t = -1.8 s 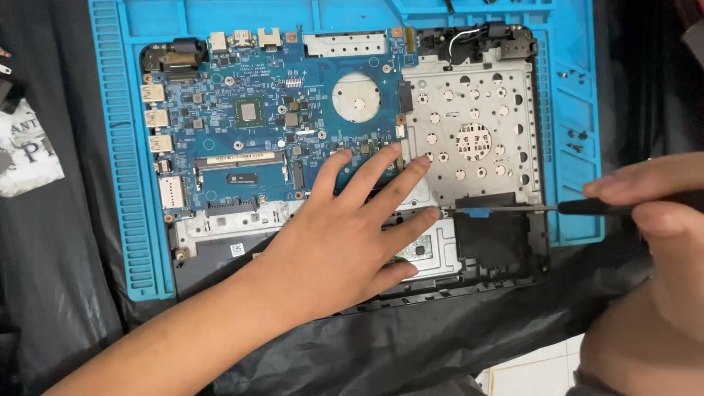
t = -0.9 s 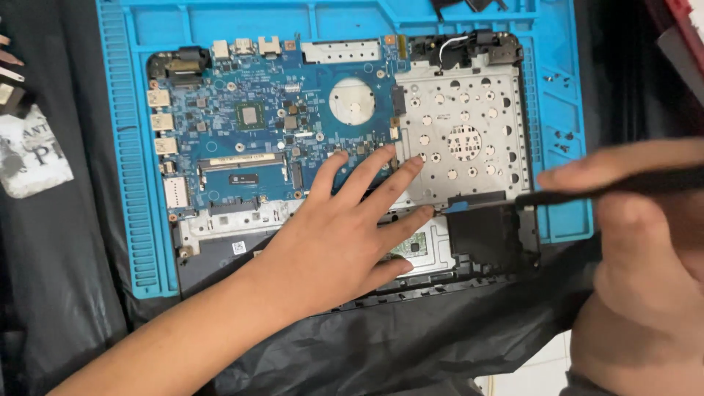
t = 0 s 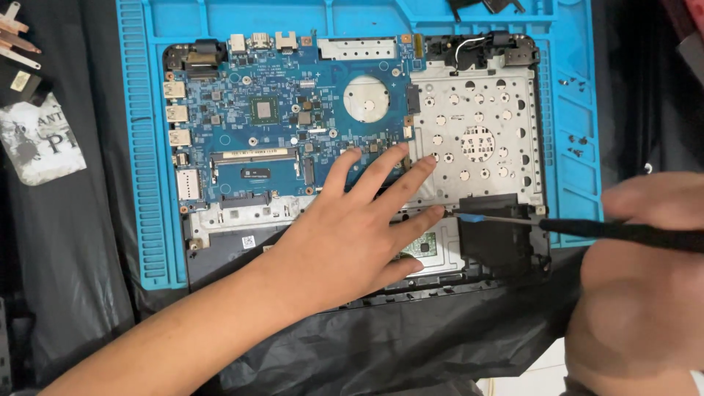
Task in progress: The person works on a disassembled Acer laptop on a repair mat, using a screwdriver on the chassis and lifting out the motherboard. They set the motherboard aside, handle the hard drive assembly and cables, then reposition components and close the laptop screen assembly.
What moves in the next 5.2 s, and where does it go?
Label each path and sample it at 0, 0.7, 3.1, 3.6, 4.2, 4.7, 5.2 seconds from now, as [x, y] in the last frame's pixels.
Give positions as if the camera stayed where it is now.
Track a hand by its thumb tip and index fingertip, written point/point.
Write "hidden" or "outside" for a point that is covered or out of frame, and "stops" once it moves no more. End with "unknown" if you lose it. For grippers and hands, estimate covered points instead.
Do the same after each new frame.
black precision screwdriver with blue tape: [570, 227] [573, 233] hidden hidden [522, 261] [501, 216] [488, 214]
left hand: [416, 269]/[436, 212] [418, 265]/[437, 207] outside [289, 136]/[302, 76] [336, 258]/[395, 199] [340, 245]/[388, 197] [341, 241]/[386, 197]
right hand: [572, 267]/[591, 271] [603, 260]/[622, 270] [568, 65]/[565, 65] unknown

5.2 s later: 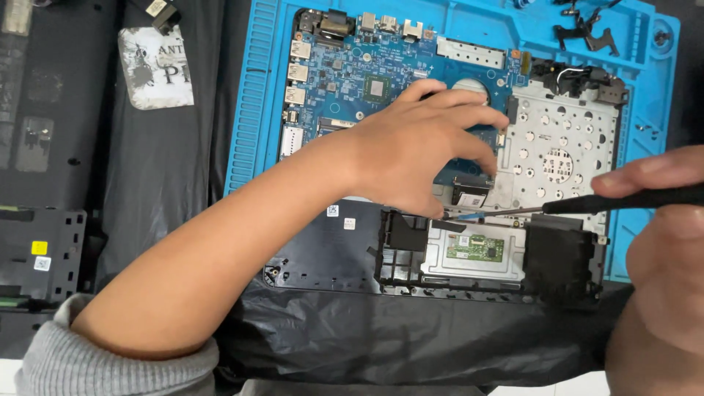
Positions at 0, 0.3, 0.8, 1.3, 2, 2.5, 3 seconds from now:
black precision screwdriver with blue tape: [572, 205] [578, 200] [575, 192] [563, 223] [564, 223] [557, 202] [550, 209]
left hand: [429, 211]/[483, 176] [430, 211]/[482, 175] [433, 212]/[480, 177] [449, 207]/[476, 176] [451, 205]/[476, 169] [454, 203]/[481, 165] [456, 201]/[483, 163]
right hand: [658, 221]/[661, 217] [654, 208]/[653, 203] [672, 189]/[650, 199] [655, 247]/[642, 230] [657, 250]/[675, 175] [620, 211]/[631, 179] [603, 220]/[632, 187]

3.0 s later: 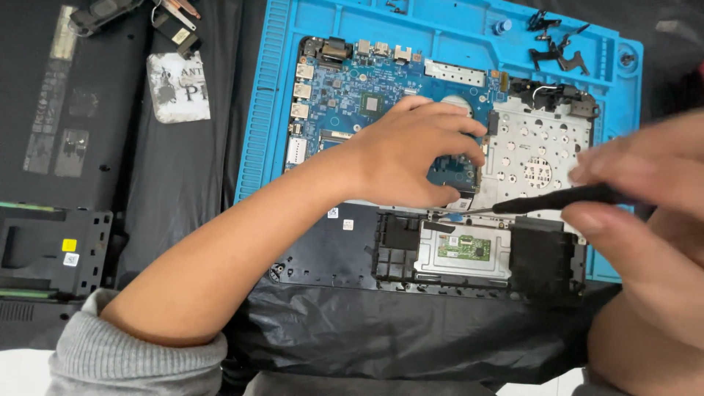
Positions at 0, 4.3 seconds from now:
black precision screwdriver with blue tape: [533, 204] [656, 134]
left hand: [451, 202]/[475, 168] [454, 84]/[473, 49]
right hand: [582, 212]/[602, 179] outside

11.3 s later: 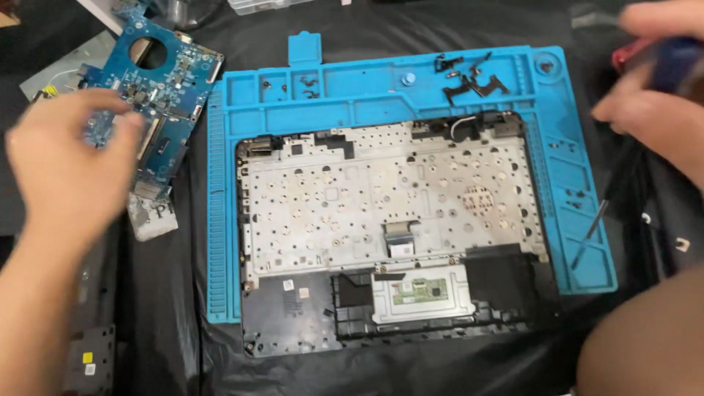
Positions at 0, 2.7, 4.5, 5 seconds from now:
black precision screwdriver with blue tape: [612, 187] hidden [622, 49] [612, 54]
left hand: [136, 122]/[121, 121] [395, 358]/[398, 333] [388, 341]/[397, 332] [390, 342]/[400, 331]

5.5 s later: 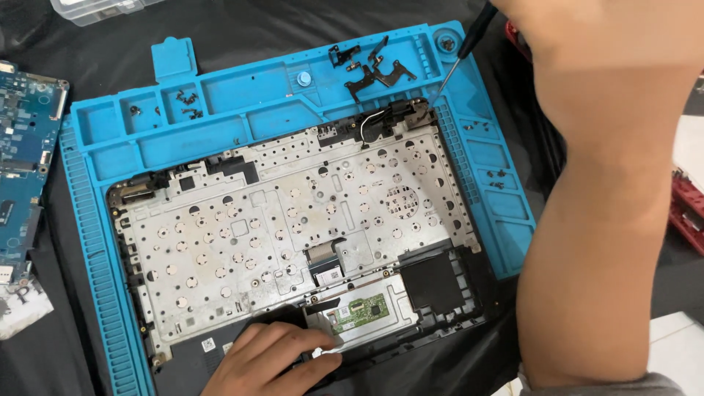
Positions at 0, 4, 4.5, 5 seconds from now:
black precision screwdriver with blue tape: [473, 37] [121, 115] [25, 142] [59, 123]
left hand: [322, 379]/[334, 360] [362, 373]/[357, 354] [365, 366]/[365, 354] [369, 359]/[368, 347]
right hand: [593, 14]/[547, 1] [183, 16]/outside outside [26, 45]/[20, 54]

